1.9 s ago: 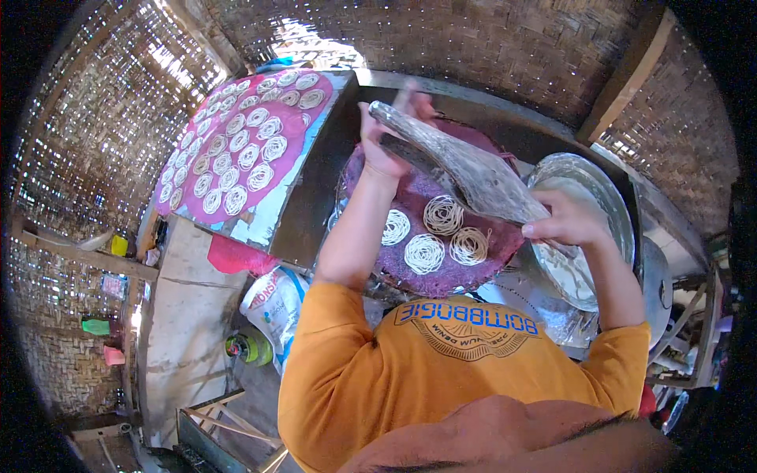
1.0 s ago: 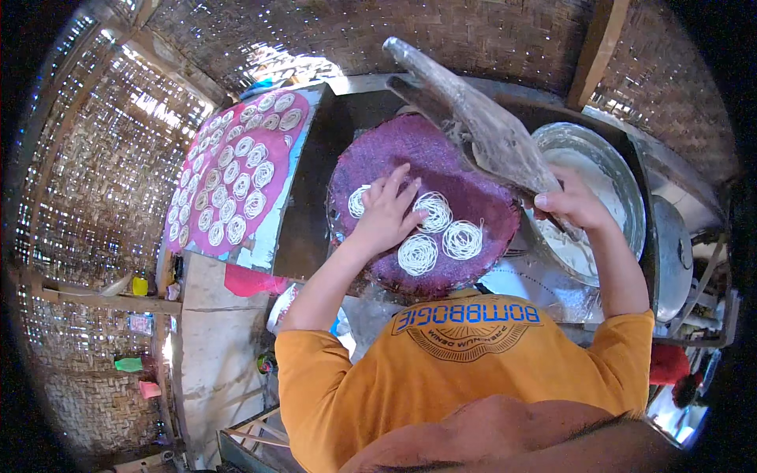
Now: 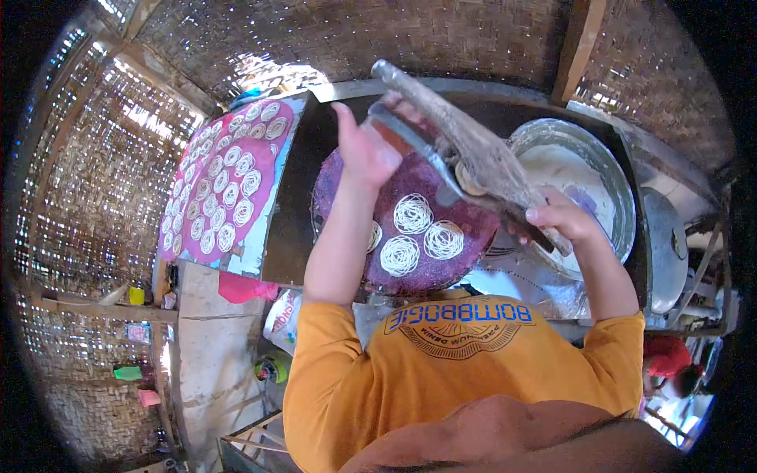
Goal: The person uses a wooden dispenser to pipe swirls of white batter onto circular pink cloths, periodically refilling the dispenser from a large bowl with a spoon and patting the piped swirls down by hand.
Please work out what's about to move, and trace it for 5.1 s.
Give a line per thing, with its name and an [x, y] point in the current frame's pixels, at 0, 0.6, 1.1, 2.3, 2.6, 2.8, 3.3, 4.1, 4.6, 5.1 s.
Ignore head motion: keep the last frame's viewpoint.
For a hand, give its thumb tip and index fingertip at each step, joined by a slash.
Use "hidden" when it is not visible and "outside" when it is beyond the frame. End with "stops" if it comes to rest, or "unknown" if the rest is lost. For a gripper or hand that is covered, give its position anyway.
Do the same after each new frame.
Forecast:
wooden press handle with plunger: [483, 154] [472, 156] [470, 154] [496, 134] [467, 138] [419, 145] [380, 156] [388, 145] [403, 128] [420, 123]
press handle with metal cylinder: [455, 180] [459, 181] [454, 175] [479, 151] [449, 163] [408, 176] [377, 179] [375, 163] [379, 138] [409, 149]
left hand: [359, 105]/[404, 101] [352, 98]/[388, 74] [325, 90]/[364, 62] [460, 204]/[459, 186] [340, 102]/[390, 94] [276, 100]/[322, 64] [269, 135]/[291, 107] [280, 125]/[312, 97] [388, 149]/[409, 160] [307, 118]/[336, 108]
right hand: [535, 215]/[510, 204] [517, 191]/[512, 209] [520, 197]/[525, 204] [537, 184]/[535, 184] [516, 181]/[506, 181] [477, 169]/[469, 193] [419, 162]/[432, 181] [439, 163]/[446, 163] [446, 154]/[448, 151] [463, 147]/[465, 159]

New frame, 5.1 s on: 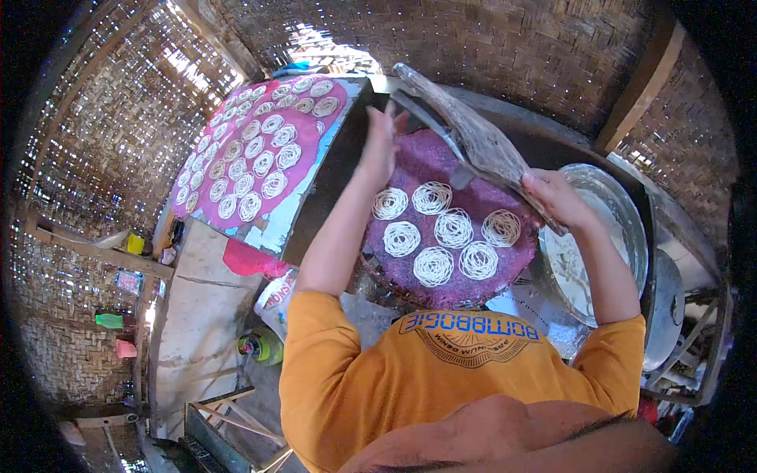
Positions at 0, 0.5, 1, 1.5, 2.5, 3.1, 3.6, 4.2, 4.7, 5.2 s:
wooden press handle with plunger: [485, 142] [490, 156] [496, 149] [514, 163] [530, 136] [568, 220] [677, 323] [556, 231] [517, 267] [516, 264]
press handle with metal cylinder: [468, 164] [482, 176] [484, 168] [494, 174] [512, 152] [512, 127] [475, 177] [458, 201] [438, 236] [457, 219]
wooden spoon: [593, 294] [593, 294] [593, 294] [593, 294] [593, 294] [593, 294] [593, 294] [589, 301] [600, 319] [594, 316]
left hand: [371, 105]/[398, 102] [386, 91]/[425, 78] [364, 77]/[412, 58] [396, 81]/[443, 75] [462, 197]/[459, 158] [534, 187]/[531, 170] [510, 212]/[518, 187] [461, 216]/[481, 153] [455, 270]/[463, 202] [481, 229]/[485, 197]
right hand: [523, 177]/[517, 188] [526, 179]/[527, 202] [533, 178]/[545, 199] [550, 197]/[557, 211] [558, 182]/[554, 185] [547, 186]/[574, 136] unknown

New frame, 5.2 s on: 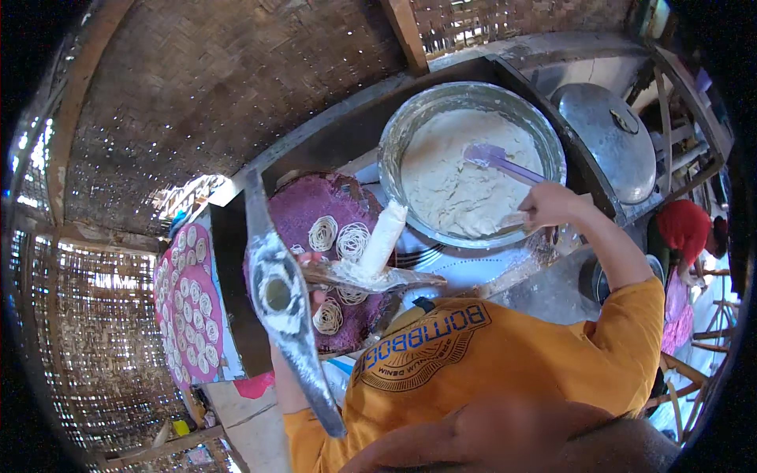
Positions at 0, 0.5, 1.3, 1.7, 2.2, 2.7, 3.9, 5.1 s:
wooden press handle with plunger: [364, 276] [410, 271] [403, 251] [425, 241] [410, 241] [418, 229] [429, 221] [412, 327]
press handle with metal cylinder: [279, 293] [381, 229] [362, 192] [394, 189] [371, 179] [379, 185] [380, 164] [293, 214]
wooden spoon: [538, 212] [486, 186] [477, 157] [487, 134] [466, 112] [475, 132] [459, 125] [514, 213]
left hand: [305, 281]/[290, 256] [403, 238]/[381, 195] [381, 206]/[367, 183] [405, 198]/[389, 182] [378, 186]/[368, 168] [388, 194]/[374, 175] [379, 170]/[374, 154] [326, 266]/[319, 229]
right hand: [533, 225]/[530, 215] [519, 201]/[500, 184] [508, 182]/[502, 174] [465, 192]/[456, 181] [489, 130]/[495, 110] [491, 152]/[500, 134] [489, 159]/[498, 142] [491, 294]/[378, 319]

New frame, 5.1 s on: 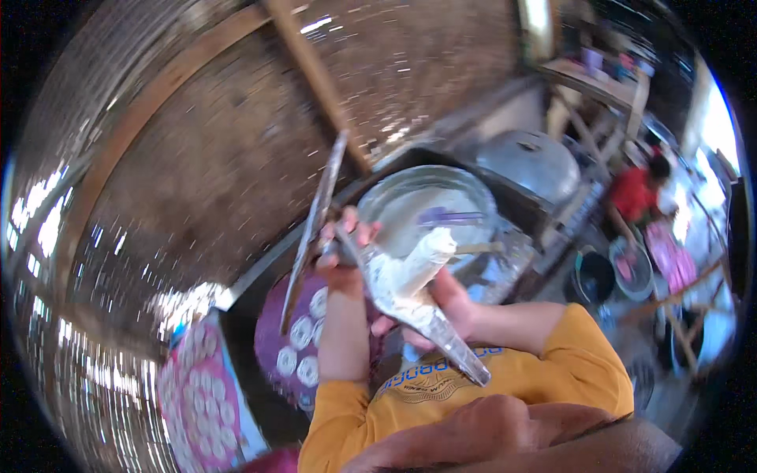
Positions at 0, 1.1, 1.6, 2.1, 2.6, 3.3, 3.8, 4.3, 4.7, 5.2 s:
wooden press handle with plunger: [402, 293] [376, 277] [268, 411] outside outside [277, 407] [327, 269] [320, 254] [330, 284] [312, 297]
press handle with metal cylinder: [313, 231] [357, 245] [243, 385] outside [270, 445] [336, 421] [321, 320] [334, 306] [332, 322] [316, 329]
left hand: [336, 266]/[329, 237] [400, 303]/[392, 273] [305, 377]/[281, 359] [294, 451]/[268, 442] [297, 452]/[276, 443] [296, 406]/[275, 397] [295, 336]/[276, 282] [253, 303]/[215, 229] [247, 303]/[246, 288] [222, 325]/[237, 316]
right hand: [445, 254]/[377, 294] [416, 339]/[401, 296] [366, 271]/[354, 234] [359, 263]/[368, 268] [394, 301]/[399, 309] [402, 328]/[401, 330] [398, 299]/[367, 321] [405, 253]/[383, 301] [375, 274]/[370, 299] [381, 290]/[370, 290]

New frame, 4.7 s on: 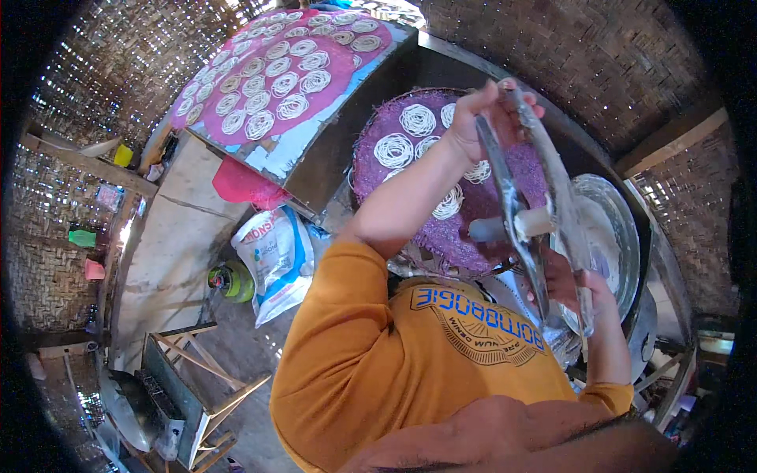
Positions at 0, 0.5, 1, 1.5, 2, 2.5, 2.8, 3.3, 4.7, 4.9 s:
wooden press handle with plunger: [565, 213] [555, 203] [555, 222] [534, 213] [549, 199] [579, 186] [562, 176] [555, 169] [571, 170] [572, 164]
press handle with metal cylinder: [516, 222] [512, 214] [520, 223] [500, 212] [520, 191] [533, 213] [530, 189] [528, 177] [545, 163] [548, 162]
left hand: [491, 90]/[510, 82] [443, 64]/[477, 87] [440, 69]/[468, 101] [490, 187]/[500, 194] [454, 249]/[461, 220] [434, 31]/[531, 27] [449, 40]/[508, 47] [434, 44]/[483, 47] [475, 215]/[479, 187] [485, 167]/[480, 119]
right hand: [590, 275]/[539, 246] [582, 296]/[553, 249] [575, 319]/[559, 269] [560, 311]/[551, 250] [570, 296]/[554, 243] [592, 290]/[546, 255] [589, 244]/[551, 229] [588, 244]/[560, 226] [593, 247]/[577, 217] [598, 241]/[574, 213]

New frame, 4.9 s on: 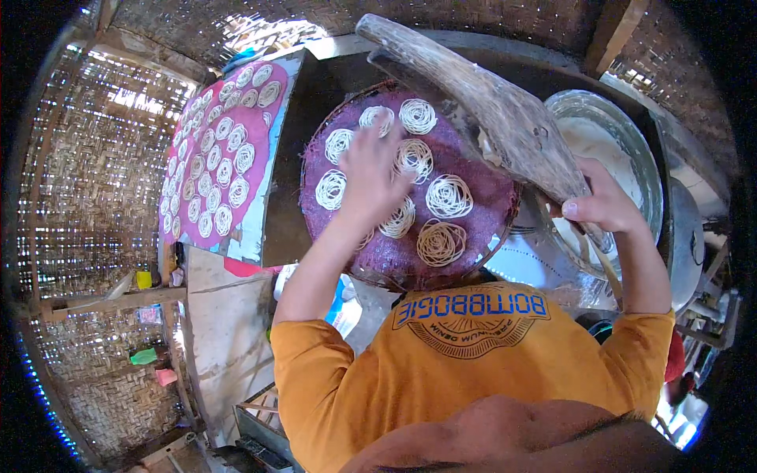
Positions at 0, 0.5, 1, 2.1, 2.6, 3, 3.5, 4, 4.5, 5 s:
wooden press handle with plunger: [506, 118] [501, 73] [488, 113] [509, 110] [520, 78] [488, 56] [469, 75] [477, 75] [492, 67] [492, 52]
press handle with metal cylinder: [475, 132] [474, 111] [472, 139] [483, 124] [494, 96] [464, 88] [460, 101] [459, 94] [467, 82] [463, 60]
left hand: [418, 166]/[390, 118] [303, 9]/[360, 0] [324, 55]/[362, 68] [463, 85]/[495, 109] [441, 151]/[427, 113] [277, 10]/outside [319, 37]/[356, 18] [297, 39]/[339, 19] [440, 51]/[455, 56] [440, 71]/[453, 85]
right hand: [568, 209]/[540, 170] [559, 115]/[539, 150] [545, 152]/[541, 164] [558, 168]/[551, 150] [569, 142]/[557, 135] [547, 92]/[534, 130] [517, 97]/[526, 120] [525, 103]/[532, 114] [543, 103]/[534, 95] [537, 90]/[530, 91]

